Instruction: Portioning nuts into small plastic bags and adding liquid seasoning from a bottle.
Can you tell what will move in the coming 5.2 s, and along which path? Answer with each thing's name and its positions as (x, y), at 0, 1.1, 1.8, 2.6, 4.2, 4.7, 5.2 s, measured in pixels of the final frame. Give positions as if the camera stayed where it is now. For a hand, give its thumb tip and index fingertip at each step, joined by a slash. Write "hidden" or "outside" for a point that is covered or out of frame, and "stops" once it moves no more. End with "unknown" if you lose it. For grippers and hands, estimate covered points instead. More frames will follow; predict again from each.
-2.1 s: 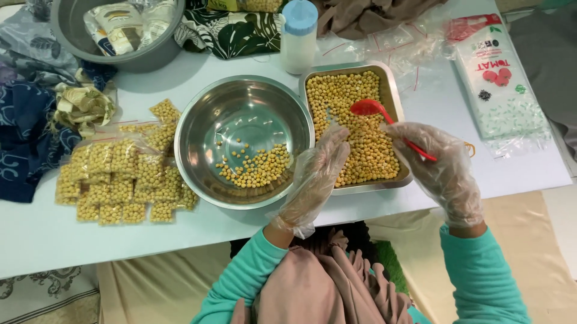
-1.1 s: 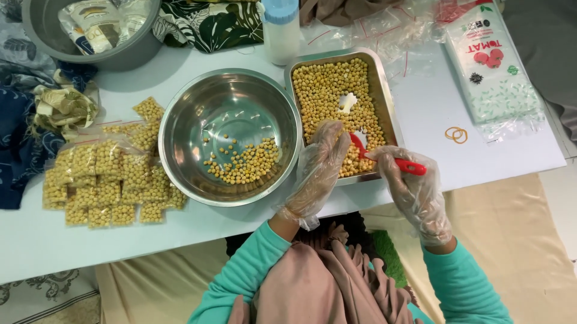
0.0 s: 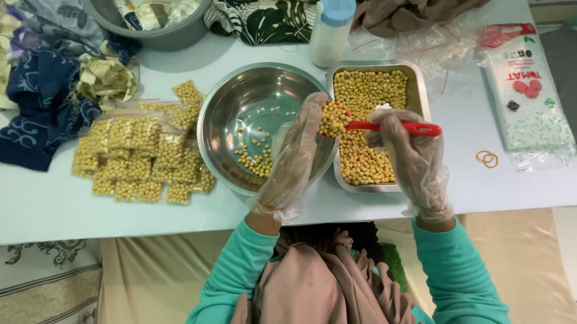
red plastic spoon: (375, 126) (411, 148) (397, 115) (422, 141) (412, 134) (305, 144) (419, 135)
left hand: (314, 111)/(322, 93) (383, 131)/(382, 122) (379, 131)/(376, 121) (386, 129)/(379, 115) (318, 135)/(321, 104) (244, 130)/(254, 113) (326, 148)/(335, 125)
right hand: (388, 120)/(371, 117) (415, 161)/(411, 152) (393, 130)/(395, 117) (416, 161)/(415, 145) (438, 130)/(414, 131) (311, 164)/(301, 151) (416, 144)/(417, 132)

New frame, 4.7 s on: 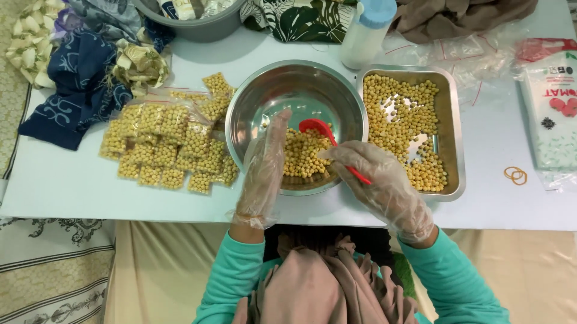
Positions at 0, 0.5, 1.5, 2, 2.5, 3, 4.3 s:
red plastic spoon: (334, 144) (450, 144) (426, 169) (443, 146) (341, 142) (449, 136) (364, 138)
left hand: (277, 125)/(286, 109) (358, 149)/(366, 128) (417, 156)/(414, 143) (370, 128)/(377, 113) (290, 120)/(307, 107) (328, 128)/(343, 115) (290, 122)/(307, 106)
right hand: (339, 164)/(330, 150) (449, 152)/(450, 141) (445, 158)/(427, 157) (470, 137)/(446, 138) (347, 159)/(342, 146) (454, 144)/(445, 139) (377, 151)/(367, 142)

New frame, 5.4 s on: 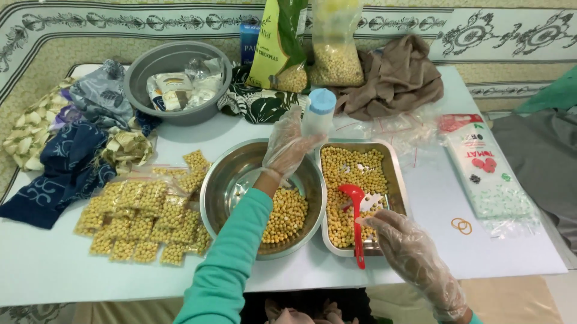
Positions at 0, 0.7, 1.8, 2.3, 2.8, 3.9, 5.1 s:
red plastic spoon: (357, 219) (336, 214) stops
squeeze bottle with blue cap: (318, 117) (320, 115) (336, 194) (330, 210) (303, 207) (322, 202) (274, 168)
left hand: (327, 135)/(310, 112) (335, 125)/(316, 88) (298, 223)/(299, 178) (228, 221)/(253, 204) (222, 221)/(244, 204) (225, 217)/(244, 199) (280, 186)/(260, 147)
right hand: (379, 232)/(366, 218) (365, 207)/(359, 197) (368, 180)/(350, 173) (341, 208)/(349, 176) (311, 210)/(324, 177) (330, 209)/(350, 175) (289, 175)/(295, 155)

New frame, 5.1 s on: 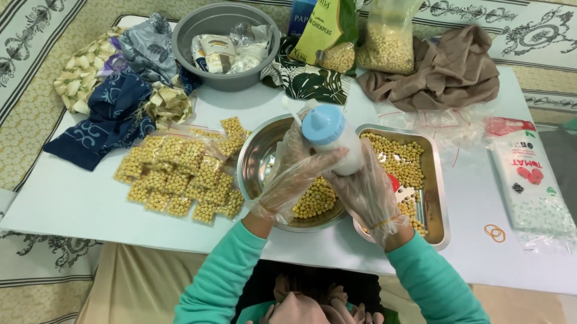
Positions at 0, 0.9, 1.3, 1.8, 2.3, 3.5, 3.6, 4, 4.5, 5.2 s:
squeeze bottle with blue cap: (332, 140) (357, 101) (351, 104) stops
left hand: (344, 157)/(326, 115) (362, 111)/(351, 71) (352, 121)/(342, 91) (291, 199)/(293, 163) (273, 190)/(273, 174) (301, 202)/(291, 183) (298, 188)/(289, 175) (295, 201)/(287, 186) (289, 205)/(284, 192) (295, 211)/(285, 204)
right hand: (346, 149)/(350, 131) (351, 171)/(337, 163) (306, 211)/(293, 179) (298, 209)/(287, 187) (305, 195)/(301, 181) (309, 190)/(303, 178) (306, 176)/(303, 165) (297, 187)/(296, 169) (306, 200)/(302, 179) (297, 205)/(305, 187)

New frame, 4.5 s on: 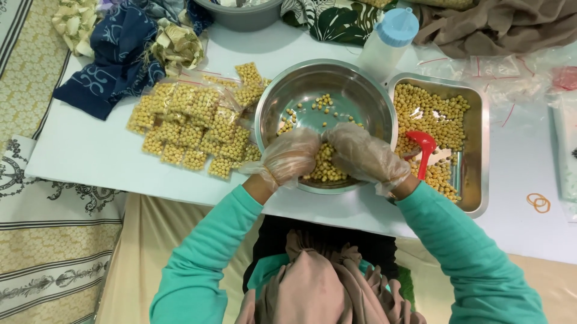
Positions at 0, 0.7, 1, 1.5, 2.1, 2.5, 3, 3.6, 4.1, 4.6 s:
left hand: (310, 163)/(305, 150) (317, 171)/(307, 163) (316, 165)/(312, 150) (322, 154)/(315, 140) (341, 190)/(320, 159) (340, 146)/(329, 119) (338, 171)/(327, 151) (347, 150)/(334, 135) (309, 163)/(305, 150) (318, 178)/(317, 150)
right hand: (329, 159)/(326, 136) (320, 165)/(330, 145) (355, 145)/(343, 130) (337, 141)/(323, 128) (326, 150)/(328, 133) (334, 151)/(342, 133) (331, 148)/(338, 124) (332, 159)/(331, 148) (329, 174)/(314, 150) (334, 171)/(318, 143)

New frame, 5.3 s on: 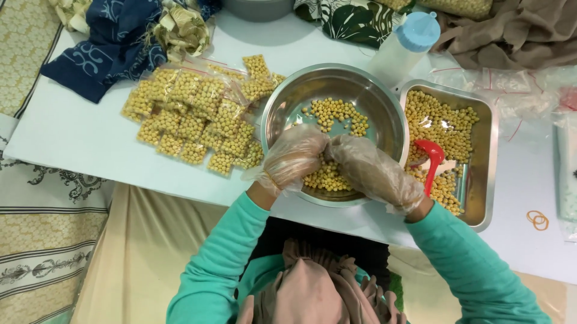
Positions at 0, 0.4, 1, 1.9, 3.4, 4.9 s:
left hand: (317, 156)/(317, 143) (324, 186)/(318, 176) (305, 154)/(307, 145) (313, 139)/(311, 128) (329, 121)/(338, 100) (381, 143)/(360, 157)
right hand: (335, 162)/(324, 150) (340, 185)/(330, 177) (333, 175)/(321, 144) (351, 160)/(343, 153) (352, 151)/(332, 140) (369, 168)/(365, 158)

